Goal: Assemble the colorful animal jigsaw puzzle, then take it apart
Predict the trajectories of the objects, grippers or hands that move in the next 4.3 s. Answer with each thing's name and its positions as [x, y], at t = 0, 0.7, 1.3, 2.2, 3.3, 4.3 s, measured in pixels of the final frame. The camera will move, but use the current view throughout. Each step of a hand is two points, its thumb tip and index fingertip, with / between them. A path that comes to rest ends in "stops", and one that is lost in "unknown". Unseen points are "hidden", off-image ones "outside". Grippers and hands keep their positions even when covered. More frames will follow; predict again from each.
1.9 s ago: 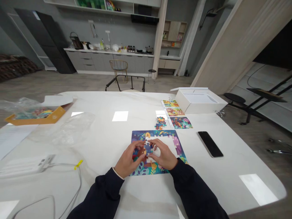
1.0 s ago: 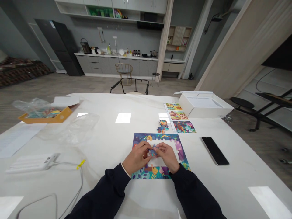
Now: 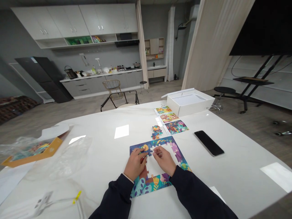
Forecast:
blue and orange jigsaw piece: hidden [155, 129] [156, 129] [152, 140] [146, 160] [147, 161]
left hand: [146, 157]/[150, 154] [145, 158]/[150, 154] [140, 166]/[145, 163] [137, 163]/[139, 160] [143, 169]/[148, 162] [145, 171]/[149, 165]
right hand: [153, 153]/[154, 152] [153, 155]/[153, 152] [158, 132]/[158, 129] [152, 141]/[156, 140] [151, 158]/[151, 157] [151, 159]/[152, 157]

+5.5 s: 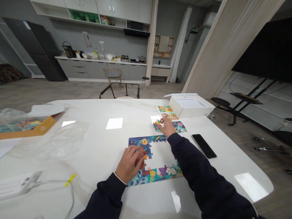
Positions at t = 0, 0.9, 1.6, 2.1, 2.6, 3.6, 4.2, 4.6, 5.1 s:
yellow and brown jigsaw piece: [159, 123] [149, 155] [150, 162] stops
dark multicolored jigsaw piece: hidden [158, 126] [158, 126] [158, 126] [159, 125] [155, 145] [154, 146] [155, 147] [157, 146]
left hand: [141, 157]/[145, 151] [147, 162]/[149, 158] [148, 170]/[151, 167] [146, 169]/[150, 167] [146, 164]/[150, 165] [146, 163]/[150, 164] [145, 165]/[150, 162] stops
right hand: [159, 126]/[160, 121] [148, 155]/[151, 153] [152, 160]/[149, 153] [152, 161]/[149, 153] [159, 128]/[159, 123] [153, 150]/[154, 142] [151, 150]/[154, 142] [152, 150]/[155, 146] [157, 151]/[157, 144]

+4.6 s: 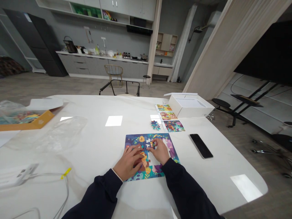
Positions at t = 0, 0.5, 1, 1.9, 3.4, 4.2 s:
blue jigsaw piece: [155, 123] [155, 123] [155, 123] [155, 123] [158, 136] [151, 150]
right hand: [149, 147]/[152, 143] [153, 149]/[154, 142] [150, 146]/[151, 140] [149, 145]/[148, 141] [156, 139]/[159, 131] [148, 156]/[154, 149]

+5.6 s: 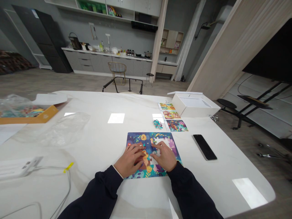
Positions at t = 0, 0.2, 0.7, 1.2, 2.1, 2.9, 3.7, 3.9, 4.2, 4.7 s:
teal patterned jigsaw piece: [157, 123] [157, 123] [157, 123] [156, 122] [157, 145] [161, 149] [159, 149] [160, 149] [160, 149] [154, 159]
right hand: [151, 154]/[151, 145] [151, 153]/[151, 146] [154, 149]/[153, 141] [157, 125]/[156, 119] [159, 149]/[159, 139] [161, 152]/[161, 145] [160, 154]/[159, 147] [160, 154]/[159, 147] [161, 153]/[160, 147] [155, 165]/[152, 159]

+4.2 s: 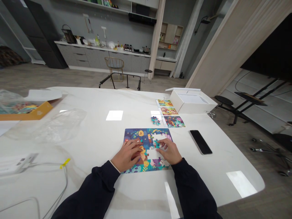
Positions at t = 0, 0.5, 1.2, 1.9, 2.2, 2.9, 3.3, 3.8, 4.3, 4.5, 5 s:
teal patterned jigsaw piece: [157, 144] [151, 154] stops
right hand: [158, 148]/[157, 143] [152, 160]/[149, 154] [151, 161]/[149, 157] [152, 161]/[148, 158] [151, 161]/[149, 157] [152, 160]/[149, 158] [152, 160]/[149, 157] [153, 156]/[150, 152] [154, 157]/[150, 152] [153, 157]/[150, 152] [157, 122]/[154, 116]

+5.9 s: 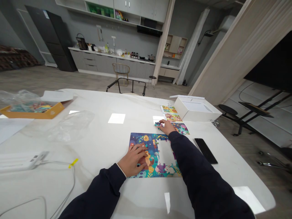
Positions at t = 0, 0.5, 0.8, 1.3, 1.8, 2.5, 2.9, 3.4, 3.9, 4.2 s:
blue-green jigsaw piece: [159, 124] [162, 136] [162, 141] [162, 143] stops
right hand: [158, 126]/[159, 123] [164, 139]/[162, 132] [164, 146]/[162, 139] [163, 146]/[161, 141] [162, 146]/[159, 143] [162, 146]/[158, 143] [162, 146]/[158, 143] [162, 146]/[158, 143] [163, 146]/[159, 143] [163, 146]/[160, 141]

